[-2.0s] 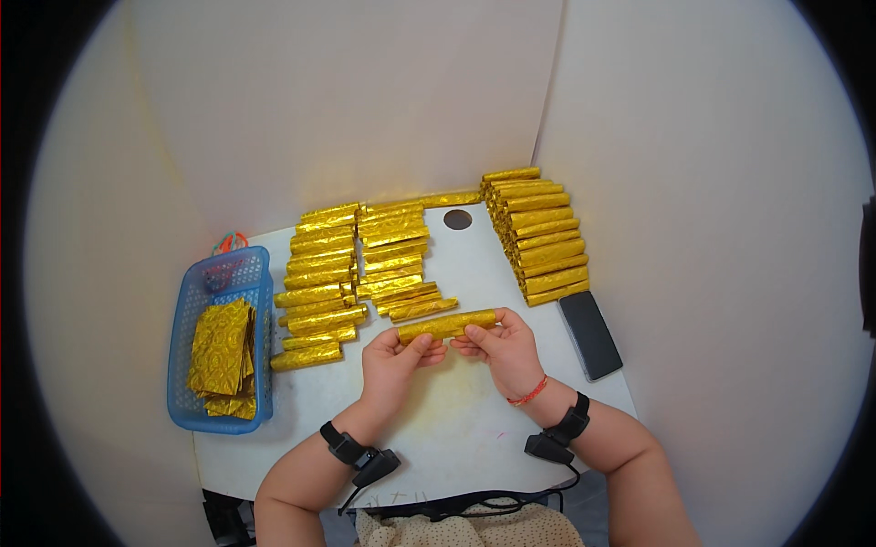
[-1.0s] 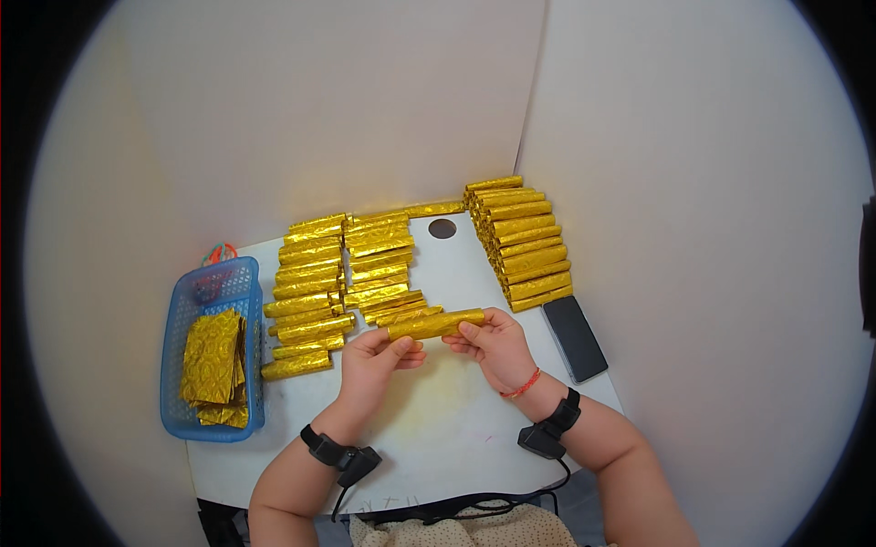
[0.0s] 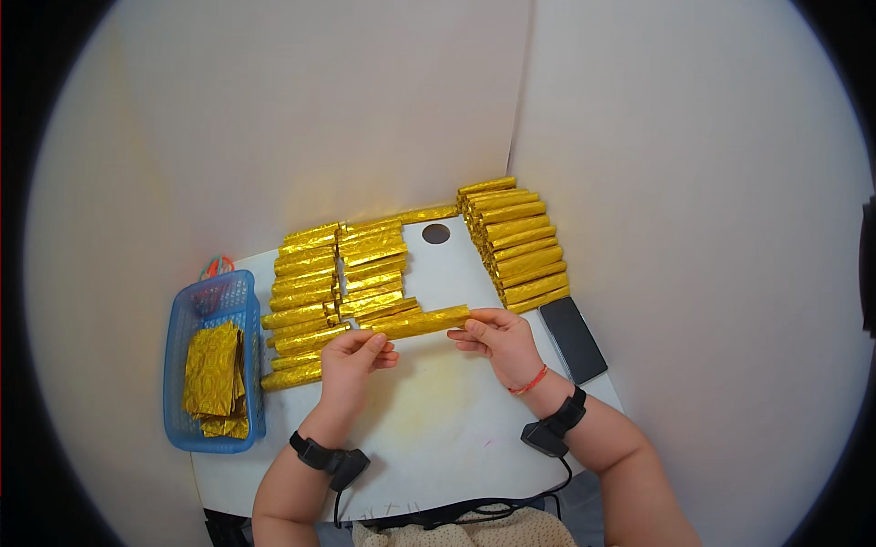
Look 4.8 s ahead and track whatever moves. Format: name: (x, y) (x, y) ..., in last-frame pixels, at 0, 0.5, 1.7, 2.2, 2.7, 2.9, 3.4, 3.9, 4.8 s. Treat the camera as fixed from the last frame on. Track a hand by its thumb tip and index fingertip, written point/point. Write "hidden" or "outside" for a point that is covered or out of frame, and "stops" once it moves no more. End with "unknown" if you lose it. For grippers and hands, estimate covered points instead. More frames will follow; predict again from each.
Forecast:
rolled gold paper tube: (420, 323) (464, 254) (518, 226) (515, 217) stops
gold foil paper sheet with tan back: (211, 368) (211, 368) (211, 368) (211, 368) (225, 367) (227, 368) (201, 332) (377, 322) (413, 349)
left hand: (380, 335)/(383, 337) (417, 267)/(421, 272) (485, 235)/(481, 241) (426, 267)/(420, 260) (236, 335)/(217, 325) (249, 356)/(223, 336) (203, 318)/(200, 323) (306, 300)/(316, 301) (393, 379)/(392, 358)
right hand: (469, 321)/(462, 316) (483, 309)/(476, 312) (484, 312)/(477, 312) (500, 305)/(492, 305) (497, 303)/(489, 304) (497, 303)/(489, 303) (493, 303)/(486, 302) (474, 318)/(454, 322) (454, 347)/(458, 341)

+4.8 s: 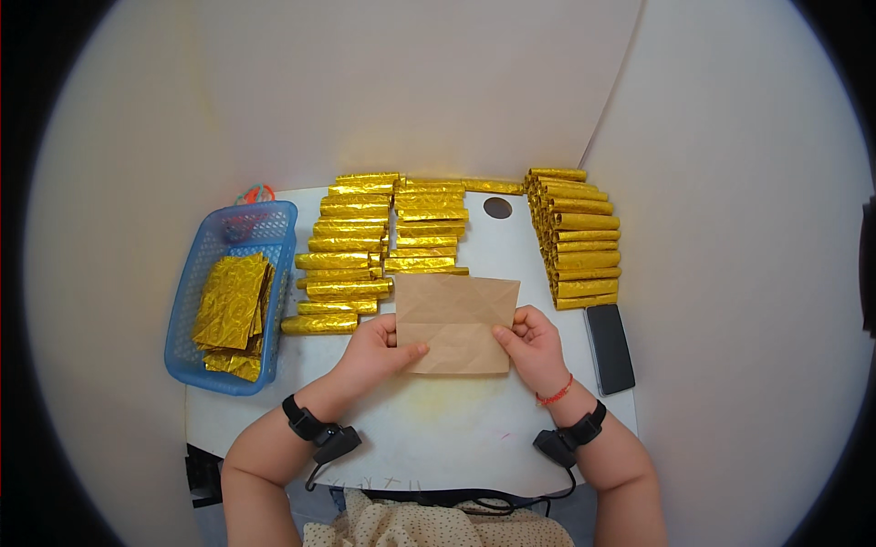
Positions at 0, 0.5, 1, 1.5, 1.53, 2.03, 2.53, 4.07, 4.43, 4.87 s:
gold foil paper sheet with tan back: (456, 324) (438, 303) (452, 323) (452, 305) (450, 303) (442, 311) (464, 315) (461, 319) (466, 314) (461, 301)
left hand: (425, 350)/(427, 327) (419, 338)/(422, 316) (428, 355)/(431, 333) (424, 342)/(434, 324) (422, 340)/(434, 321) (446, 346)/(455, 333) (455, 349)/(464, 341) (465, 354)/(479, 362) (429, 329)/(455, 332) (405, 304)/(449, 314)
right hand: (494, 330)/(500, 325) (500, 350)/(491, 331) (489, 361)/(490, 352) (488, 341)/(494, 334) (488, 340)/(495, 333) (483, 346)/(497, 317) (471, 353)/(472, 334) (470, 359)/(467, 354) (499, 342)/(478, 348) (503, 338)/(458, 348)

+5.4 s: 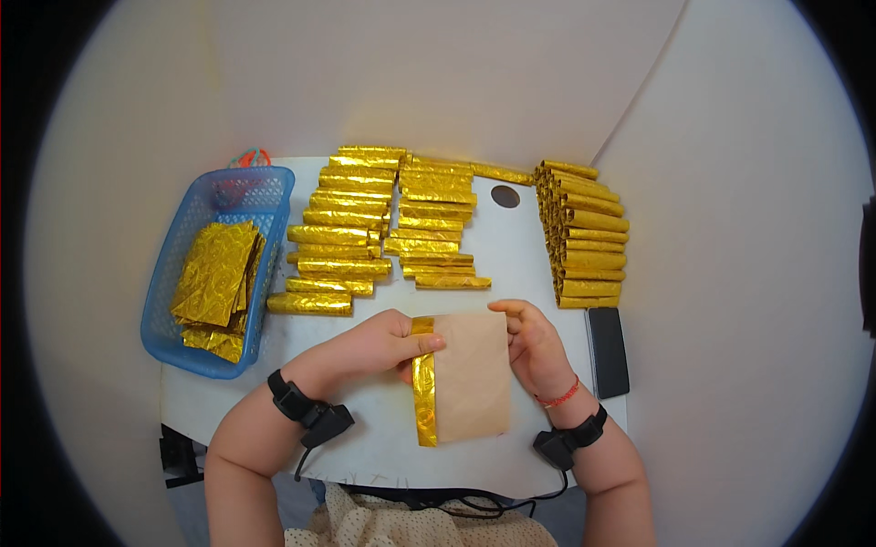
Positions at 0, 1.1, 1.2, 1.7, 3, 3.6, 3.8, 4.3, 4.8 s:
gold foil paper sheet with tan back: (463, 379) (441, 392) (442, 392) (444, 373) (447, 368) (444, 368) (442, 368) (450, 371) (442, 375)
left hand: (439, 335)/(426, 357) (433, 364)/(469, 349) (435, 366)/(471, 347) (441, 383)/(465, 347) (427, 416)/(435, 371) (410, 424)/(430, 370) (406, 428)/(428, 370) (430, 429)/(435, 392) (414, 403)/(421, 368)
right hand: (515, 324)/(489, 306) (479, 403)/(474, 401) (478, 404)/(474, 403) (461, 401)/(462, 396) (467, 396)/(495, 350) (488, 388)/(512, 344) (484, 389)/(513, 344) (491, 356)/(509, 338) (475, 386)/(484, 339)

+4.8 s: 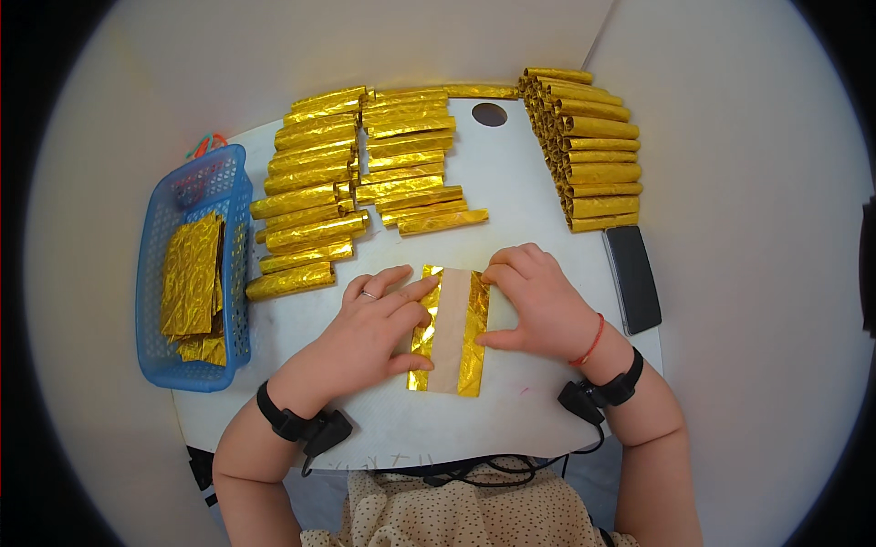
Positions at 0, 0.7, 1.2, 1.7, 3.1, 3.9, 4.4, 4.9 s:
gold foil paper sheet with tan back: (449, 331) (445, 323) (433, 311) (432, 315) (430, 308) stops
left hand: (425, 367)/(424, 327) (432, 374)/(413, 318) (425, 370)/(412, 333) (423, 396)/(414, 369) (408, 380)/(445, 377) (395, 387)/(432, 379) (387, 393)/(419, 382) (384, 387)/(410, 382)
right hand: (488, 336)/(489, 282) (482, 362)/(476, 271) (482, 356)/(476, 340) (486, 374)/(482, 357) (476, 356)/(470, 347) (473, 366)/(468, 348) (479, 362)/(469, 350) (481, 355)/(472, 350)

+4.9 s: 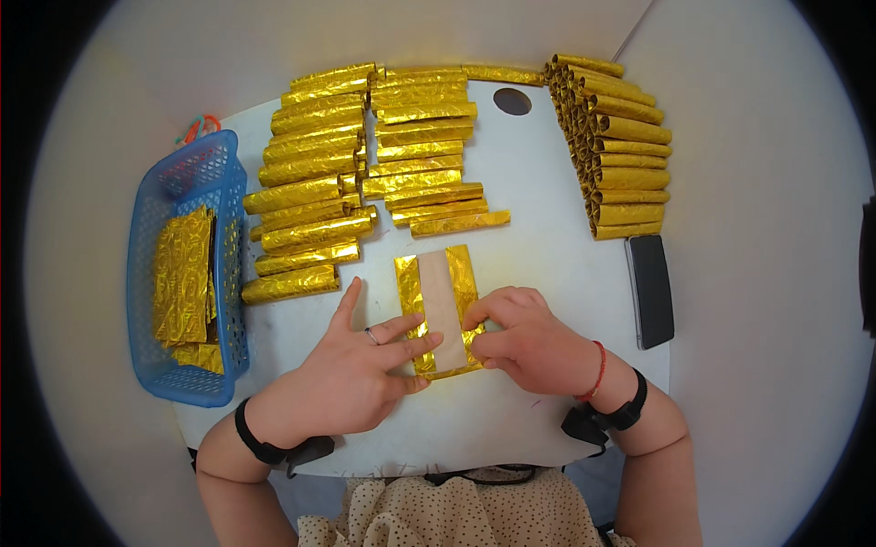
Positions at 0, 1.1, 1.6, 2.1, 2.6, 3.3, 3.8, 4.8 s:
gold foil paper sheet with tan back: (441, 312) (438, 306) (447, 313) (451, 319) (443, 316) (445, 325) (457, 319) (443, 332)
left hand: (390, 395)/(417, 391) (428, 375)/(436, 367) (437, 390)/(448, 371) (436, 396)/(450, 374) (435, 392)/(444, 374) (437, 400)/(443, 387) (429, 391)/(440, 378) (414, 343)/(430, 296)
right hand: (492, 364)/(484, 360) (477, 369)/(470, 359) (486, 381)/(474, 368) (486, 386)/(470, 371) (488, 383)/(475, 371) (480, 387)/(474, 382) (477, 385)/(471, 374) (491, 365)/(471, 344)

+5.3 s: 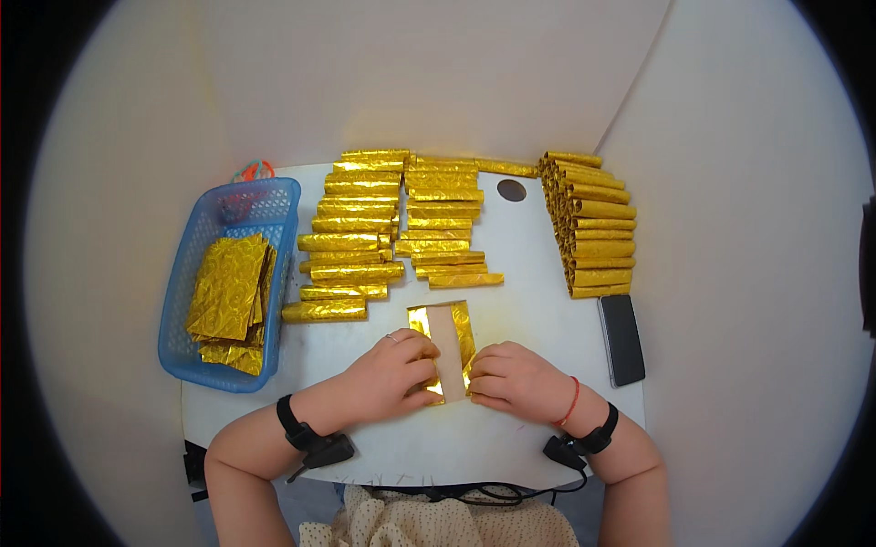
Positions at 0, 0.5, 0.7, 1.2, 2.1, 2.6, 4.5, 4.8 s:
left hand: (433, 397)/(430, 378) (432, 416)/(430, 401) (429, 412)/(428, 400) (428, 400)/(429, 393) (426, 403)/(454, 396) (429, 403)/(443, 392) (435, 424)/(448, 410) (432, 411)/(449, 396)
right hand: (479, 401)/(476, 390) (485, 396)/(481, 390) (484, 396)/(479, 388) (475, 393)/(480, 387) (473, 385)/(475, 378) (472, 390)/(471, 383) (472, 421)/(473, 416) (478, 405)/(475, 399)

